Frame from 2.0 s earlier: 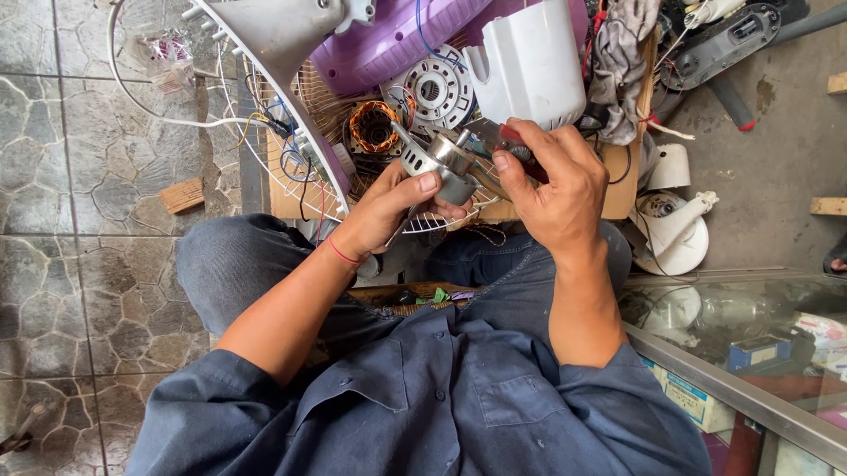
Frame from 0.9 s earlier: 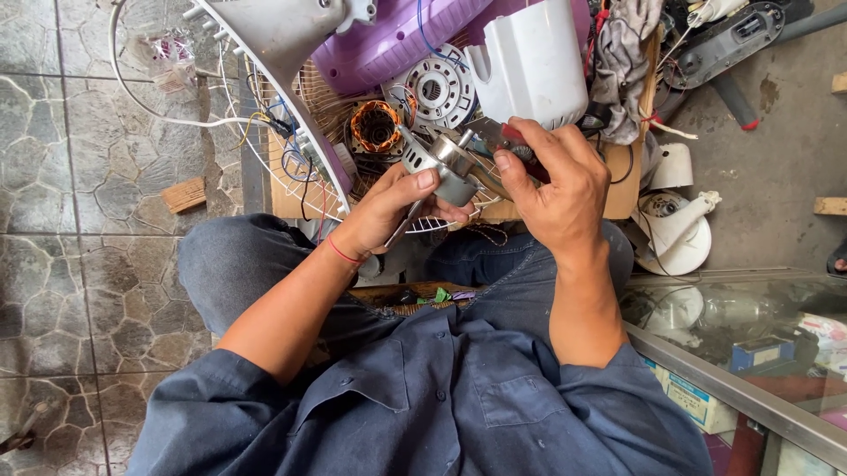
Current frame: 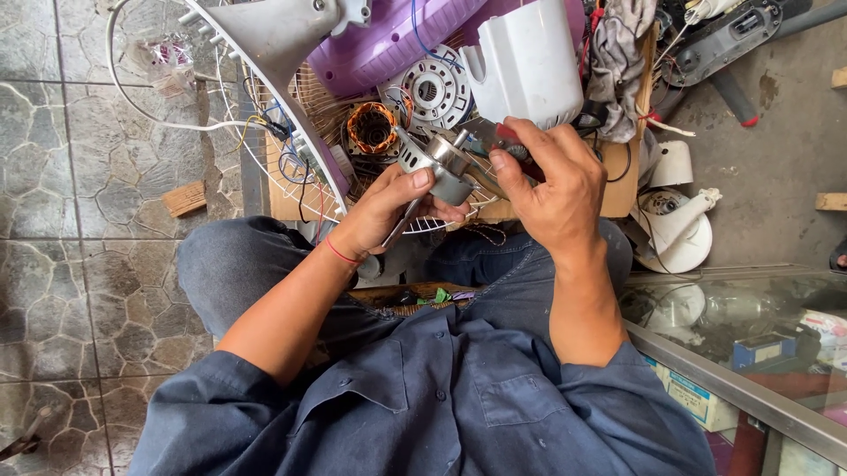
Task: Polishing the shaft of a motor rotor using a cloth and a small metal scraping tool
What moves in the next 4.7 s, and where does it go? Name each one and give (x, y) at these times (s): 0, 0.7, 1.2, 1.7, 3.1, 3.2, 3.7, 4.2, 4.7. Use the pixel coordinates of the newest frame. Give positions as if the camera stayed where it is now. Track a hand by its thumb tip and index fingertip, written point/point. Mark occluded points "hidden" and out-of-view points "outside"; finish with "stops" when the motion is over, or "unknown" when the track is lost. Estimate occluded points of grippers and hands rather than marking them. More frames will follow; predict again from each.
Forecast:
left hand: (422, 177)/(457, 184) (421, 179)/(457, 184) (420, 177)/(458, 185) (416, 174)/(457, 188) (398, 158)/(461, 193) stops

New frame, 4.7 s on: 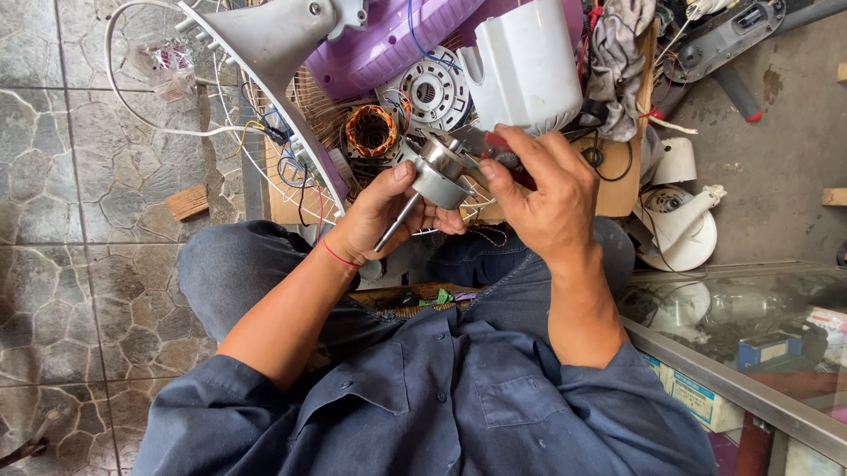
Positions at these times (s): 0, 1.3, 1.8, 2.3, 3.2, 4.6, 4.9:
left hand: (394, 162)/(460, 194) (430, 187)/(460, 189) (429, 185)/(454, 189) (429, 195)/(451, 192) (429, 191)/(453, 184) (450, 205)/(444, 168) (454, 210)/(441, 165)

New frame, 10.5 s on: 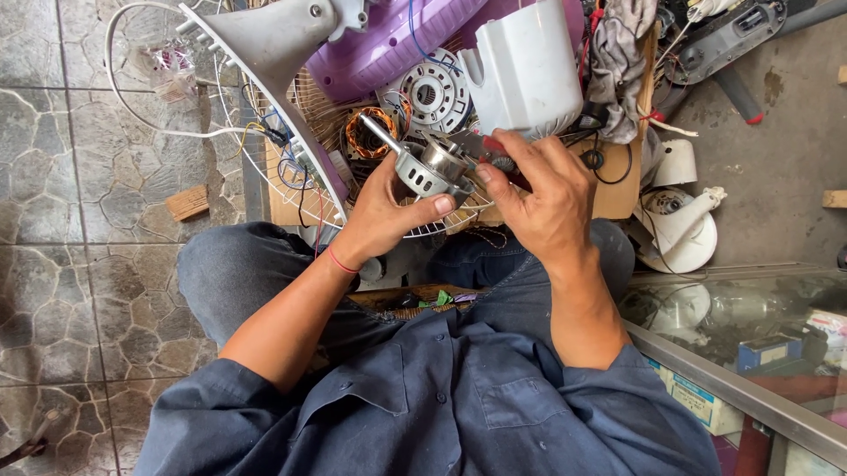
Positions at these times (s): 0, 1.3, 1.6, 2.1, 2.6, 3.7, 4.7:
left hand: (454, 209)/(437, 162) (454, 208)/(438, 161) (449, 206)/(440, 165) (447, 204)/(439, 167) (440, 203)/(441, 170) (429, 190)/(443, 179) (422, 185)/(451, 192)

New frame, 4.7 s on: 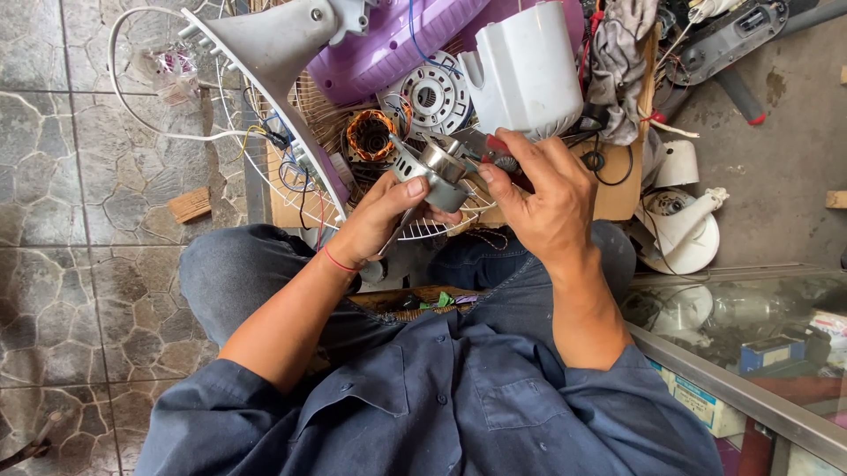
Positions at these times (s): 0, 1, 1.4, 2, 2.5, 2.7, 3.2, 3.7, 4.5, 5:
left hand: (422, 185)/(452, 193) (420, 182)/(446, 194) (421, 179)/(455, 194) (422, 183)/(456, 198) (423, 182)/(454, 197) (421, 182)/(456, 197) (409, 174)/(455, 197) (397, 167)/(458, 193) stops

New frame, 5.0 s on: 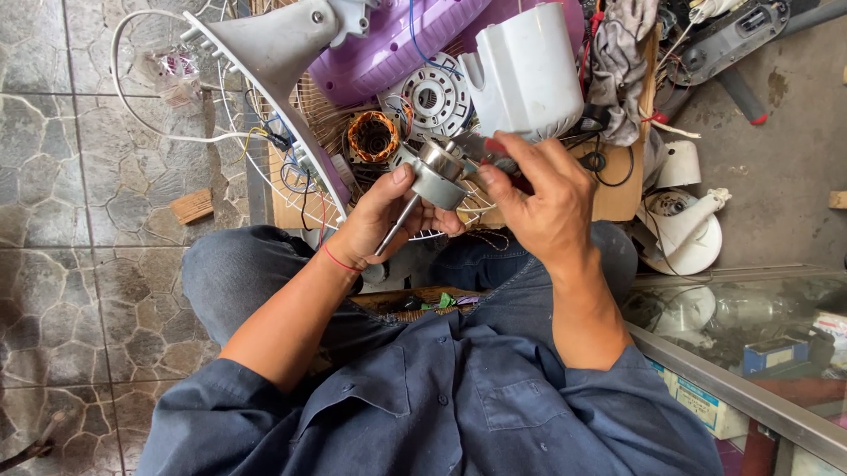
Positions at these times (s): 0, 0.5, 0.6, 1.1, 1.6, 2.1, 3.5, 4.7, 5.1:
red utility knife: (499, 156) (503, 151) (497, 156) (498, 156) (498, 156) (498, 155) (496, 183) (509, 185) (498, 146)
left hand: (394, 166)/(456, 189) (393, 169)/(455, 189) (394, 168)/(454, 188) (392, 166)/(455, 187) (394, 166)/(456, 190) (390, 163)/(458, 193) (385, 156)/(478, 200) (463, 208)/(433, 152) (470, 190)/(441, 142)
right hand: (481, 173)/(491, 134) (486, 169)/(496, 129) (480, 172)/(492, 132) (478, 173)/(491, 132) (477, 173)/(492, 133) (478, 173)/(492, 132) (470, 189)/(455, 168) (521, 151)/(487, 156) (499, 150)/(484, 151)

